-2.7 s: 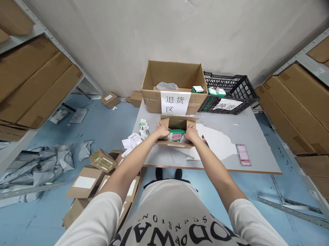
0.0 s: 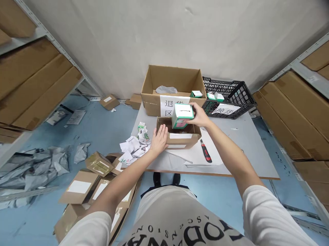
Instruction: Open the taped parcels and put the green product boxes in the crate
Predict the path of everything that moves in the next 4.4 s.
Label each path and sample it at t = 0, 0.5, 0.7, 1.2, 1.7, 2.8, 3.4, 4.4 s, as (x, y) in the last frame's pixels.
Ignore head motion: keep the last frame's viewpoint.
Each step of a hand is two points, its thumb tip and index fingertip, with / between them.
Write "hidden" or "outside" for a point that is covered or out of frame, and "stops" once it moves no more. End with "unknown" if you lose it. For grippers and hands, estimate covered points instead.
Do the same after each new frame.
open brown cardboard parcel: (178, 134) (182, 136) (184, 138) (186, 135) (183, 131) (179, 130) stops
green and white product box: (182, 115) (200, 150) (192, 154) (186, 147) (183, 144) (181, 148) stops
left hand: (168, 144)/(169, 128) (167, 142)/(169, 128) (168, 142)/(170, 129) (166, 132)/(168, 130) (163, 132)/(168, 124) (179, 149)/(178, 143) (179, 150)/(183, 146) (179, 153)/(179, 146)
right hand: (185, 123)/(187, 106) (203, 160)/(208, 144) (193, 162)/(197, 148) (186, 153)/(189, 141) (182, 150)/(186, 140) (183, 147)/(182, 145) (184, 137)/(186, 141) (187, 155)/(182, 152)

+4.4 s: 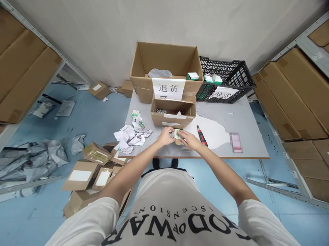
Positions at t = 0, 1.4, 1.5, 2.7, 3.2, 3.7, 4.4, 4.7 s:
pale green bottle: (177, 134) (175, 134) (175, 134) (186, 119) (186, 111) (179, 120) (184, 125) (186, 125)
left hand: (175, 139)/(175, 133) (179, 144)/(175, 129) (179, 144)/(175, 130) (181, 147)/(170, 130) (186, 124)/(182, 110) (180, 127)/(177, 116) (174, 124)/(179, 123) (181, 130)/(185, 124)
right hand: (183, 141)/(177, 138) (176, 140)/(178, 129) (176, 140)/(178, 130) (194, 119)/(194, 103) (207, 116)/(199, 114) (191, 131)/(179, 134) (191, 126)/(189, 121) (194, 126)/(187, 121)

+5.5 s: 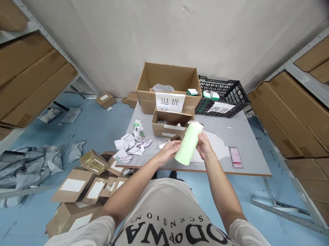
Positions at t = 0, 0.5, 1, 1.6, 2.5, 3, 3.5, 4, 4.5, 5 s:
green and white product box: (175, 141) (175, 141) (175, 141) (173, 147) stops
pale green bottle: (189, 143) (189, 144) (194, 143) (186, 134) (187, 136) (183, 141) (180, 144) hidden hidden hidden
left hand: (182, 147)/(184, 144) (186, 159)/(185, 148) (179, 153)/(177, 147) (177, 152)/(179, 150) (176, 154)/(177, 151) (175, 156)/(177, 150) (175, 157)/(177, 151) (176, 158)/(177, 149) (175, 159)/(178, 150) (175, 158)/(177, 151)
right hand: (198, 134)/(192, 130) (200, 133)/(193, 128) (200, 132)/(199, 127) (197, 130)/(201, 127) (191, 136)/(198, 128) (187, 145)/(188, 132) (183, 149)/(180, 141) (181, 150)/(179, 139) (180, 144)/(181, 141) (180, 146)/(180, 149)

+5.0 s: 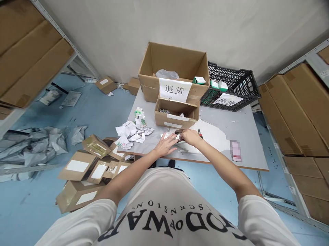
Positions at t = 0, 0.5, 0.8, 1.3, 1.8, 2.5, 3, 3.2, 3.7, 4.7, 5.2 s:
green and white product box: (178, 137) (178, 138) (181, 138) (180, 138) (178, 136) (180, 137) (192, 133) (219, 117) (268, 67) (230, 88) (224, 87)
left hand: (176, 148)/(178, 142) (176, 144)/(176, 140) (179, 143)/(177, 138) (180, 143)/(180, 139) (178, 140)/(177, 138) (178, 144)/(178, 137) (175, 145)/(176, 130) (176, 144)/(177, 129) (181, 138)/(180, 123) (177, 128)/(174, 115) (174, 124)/(172, 112)
right hand: (182, 137)/(182, 139) (183, 140)/(180, 136) (183, 144)/(182, 139) (183, 144)/(180, 141) (182, 138)/(178, 133) (182, 144)/(179, 136) (198, 139)/(196, 130) (230, 121)/(231, 111) (271, 65)/(288, 61) (226, 90)/(231, 89) (227, 90)/(237, 86)

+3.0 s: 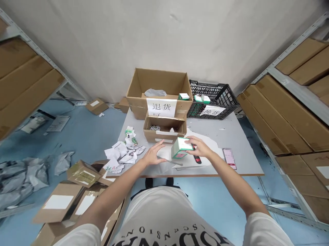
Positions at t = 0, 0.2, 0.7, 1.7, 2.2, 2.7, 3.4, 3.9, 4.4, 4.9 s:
open brown cardboard parcel: (165, 129) (165, 129) (165, 129) (165, 129) (165, 129) (166, 129) (160, 130) (64, 129) (81, 133) (89, 154)
green and white product box: (181, 148) (203, 129) (236, 82) (212, 100) (207, 99) stops
left hand: (167, 162)/(166, 146) (167, 160)/(167, 145) (171, 154)/(169, 138) (168, 143)/(163, 131) (164, 140)/(161, 129) (151, 123)/(147, 124) (134, 133)/(135, 132) (27, 150)/(20, 143) (73, 141)/(71, 137) (93, 131)/(99, 130)
right hand: (187, 152)/(185, 144) (213, 133)/(212, 123) (238, 80)/(250, 77) (210, 102)/(214, 101) (210, 102)/(218, 98) (189, 126)/(190, 122) (179, 130)/(178, 133) (144, 131)/(148, 121) (169, 156)/(171, 148) (168, 169)/(170, 162)

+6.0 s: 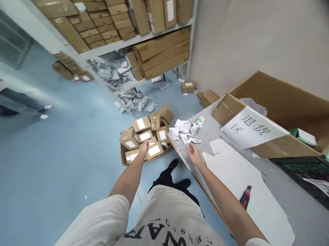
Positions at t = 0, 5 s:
left hand: (146, 140)/(148, 142) (212, 148)/(214, 150)
right hand: (187, 150)/(189, 143) (236, 183)/(243, 182)

